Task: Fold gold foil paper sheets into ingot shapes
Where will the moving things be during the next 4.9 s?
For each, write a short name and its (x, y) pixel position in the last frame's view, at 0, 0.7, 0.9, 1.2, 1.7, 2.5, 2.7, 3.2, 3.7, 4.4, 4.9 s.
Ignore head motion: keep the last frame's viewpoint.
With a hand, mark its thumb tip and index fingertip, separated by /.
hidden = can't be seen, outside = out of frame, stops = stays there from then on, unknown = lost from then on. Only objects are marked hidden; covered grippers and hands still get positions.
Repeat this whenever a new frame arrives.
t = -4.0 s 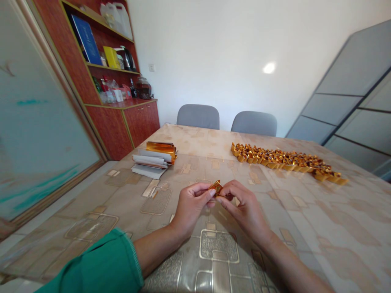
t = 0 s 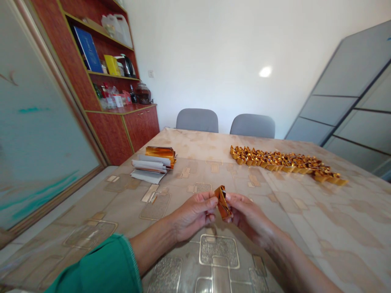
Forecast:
folded gold foil ingot: (222, 203) (225, 207) (231, 215) (234, 222) (221, 196) (217, 189) (216, 187) (216, 188) (216, 187) (219, 189) (219, 190)
left hand: (220, 202)/(222, 204) (223, 206)/(225, 207) (227, 213)/(224, 211) (230, 218)/(223, 217) (220, 200)/(219, 200) (216, 192)/(208, 194) (215, 191)/(209, 187) (216, 191)/(210, 189) (214, 190)/(210, 188) (215, 191)/(210, 192) (215, 191)/(211, 192)
right hand: (226, 196)/(222, 207) (227, 201)/(224, 211) (228, 200)/(231, 214) (229, 202)/(232, 216) (227, 198)/(234, 211) (220, 197)/(223, 202) (220, 197)/(223, 197) (220, 198)/(225, 194) (220, 199)/(225, 194) (221, 196)/(228, 199) (219, 197)/(226, 201)

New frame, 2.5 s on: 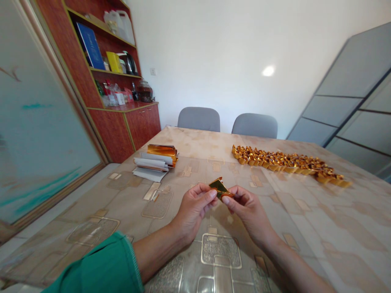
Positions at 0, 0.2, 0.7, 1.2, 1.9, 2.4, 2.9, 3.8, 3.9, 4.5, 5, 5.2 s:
folded gold foil ingot: (220, 188) (219, 187) (219, 187) (219, 187) (221, 188) (221, 190) (224, 201) (225, 213) (226, 214) (228, 209) (228, 214) (226, 209)
left hand: (218, 192)/(211, 194) (218, 191)/(211, 186) (218, 190)/(212, 188) (217, 190)/(212, 187) (218, 190)/(212, 192) (218, 191)/(214, 191) (223, 200)/(223, 199) (226, 209)/(226, 212) (228, 210)/(227, 213) (223, 207)/(223, 203) (224, 211)/(225, 214) (221, 207)/(218, 205)
right hand: (223, 197)/(225, 202) (223, 196)/(225, 196) (223, 197)/(228, 194) (223, 198)/(227, 193) (224, 196)/(230, 199) (222, 196)/(229, 200) (237, 186)/(226, 200) (231, 204)/(229, 215) (232, 203)/(231, 217) (234, 203)/(229, 210) (233, 201)/(237, 215) (232, 197)/(239, 215)

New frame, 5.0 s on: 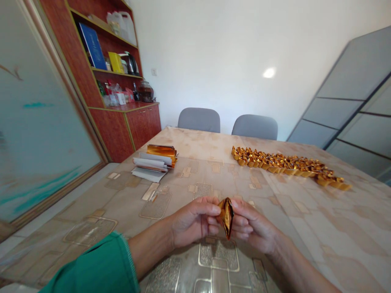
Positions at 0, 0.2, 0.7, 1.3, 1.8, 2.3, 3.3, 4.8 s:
folded gold foil ingot: (227, 216) (224, 211) (222, 208) (220, 209) (222, 209) (219, 210) (223, 194) (218, 205)
left hand: (223, 213)/(223, 216) (220, 208)/(217, 207) (225, 207)/(219, 199) (224, 202)/(216, 201) (226, 212)/(218, 203) (223, 213)/(216, 203) (219, 198)/(219, 192) (220, 198)/(219, 191)
right hand: (232, 203)/(236, 217) (231, 199)/(238, 217) (227, 199)/(230, 211) (226, 201)/(229, 213) (227, 200)/(233, 213) (225, 202)/(232, 214) (229, 204)/(223, 196) (226, 206)/(221, 207)

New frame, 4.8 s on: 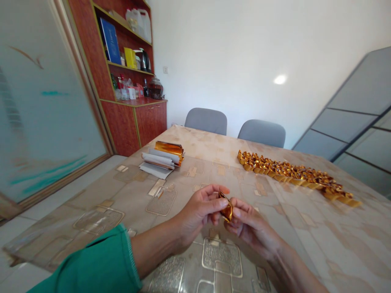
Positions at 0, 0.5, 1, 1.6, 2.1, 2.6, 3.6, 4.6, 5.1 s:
left hand: (229, 201)/(227, 194) (233, 214)/(232, 207) (229, 208)/(232, 205) (232, 211)/(230, 207) (229, 202)/(228, 196) (230, 210)/(229, 203) (228, 204)/(229, 200) (226, 202)/(225, 194) (227, 205)/(225, 202)
right hand: (234, 210)/(229, 211) (233, 212)/(226, 208) (234, 212)/(226, 208) (234, 213)/(231, 214) (235, 206)/(230, 205) (229, 209)/(227, 212) (235, 207)/(226, 200) (234, 207)/(229, 209) (232, 206)/(226, 215)

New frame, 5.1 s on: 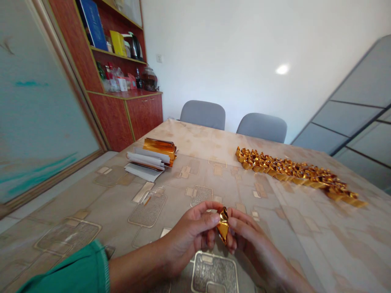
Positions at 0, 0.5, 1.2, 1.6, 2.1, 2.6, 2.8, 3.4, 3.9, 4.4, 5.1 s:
folded gold foil ingot: (223, 225) (223, 227) (220, 216) (218, 215) (262, 189) (329, 198) (327, 194) (328, 190) hidden hidden hidden
left hand: (222, 216)/(221, 210) (222, 217)/(223, 214) (217, 208)/(216, 207) (216, 207)/(212, 204) (215, 211)/(214, 204) (218, 212)/(215, 207) (215, 207)/(213, 204) (215, 206)/(213, 205) (170, 158)/(172, 154) (144, 149)/(151, 156) (136, 143)/(141, 141)
right hand: (228, 218)/(221, 227) (222, 223)/(220, 231) (231, 214)/(222, 222) (216, 229)/(219, 226) (267, 197)/(265, 197) (333, 203)/(328, 203) (331, 198)/(327, 199) (328, 191)/(326, 189) (261, 193)/(254, 194) (224, 210)/(219, 216) (229, 207)/(225, 212)

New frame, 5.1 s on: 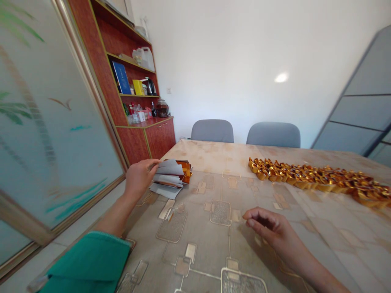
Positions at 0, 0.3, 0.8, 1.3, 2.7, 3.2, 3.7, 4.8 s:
gold foil sheet with white back: (169, 167) (171, 164) (244, 228) (248, 237) (245, 234) (243, 234) (242, 231) (245, 231)
left hand: (158, 165)/(162, 163) (158, 161)/(162, 161) (217, 227)/(230, 237) (230, 246)/(244, 239) (229, 234)/(230, 237) (228, 231)/(228, 232) outside/(255, 242) outside/(255, 246)
right hand: (247, 219)/(245, 224) (250, 216)/(247, 219) (253, 219)/(249, 213) (257, 236)/(264, 249) (257, 229)/(262, 237) (257, 227)/(262, 236) (256, 226)/(261, 236) (262, 273)/(255, 246)

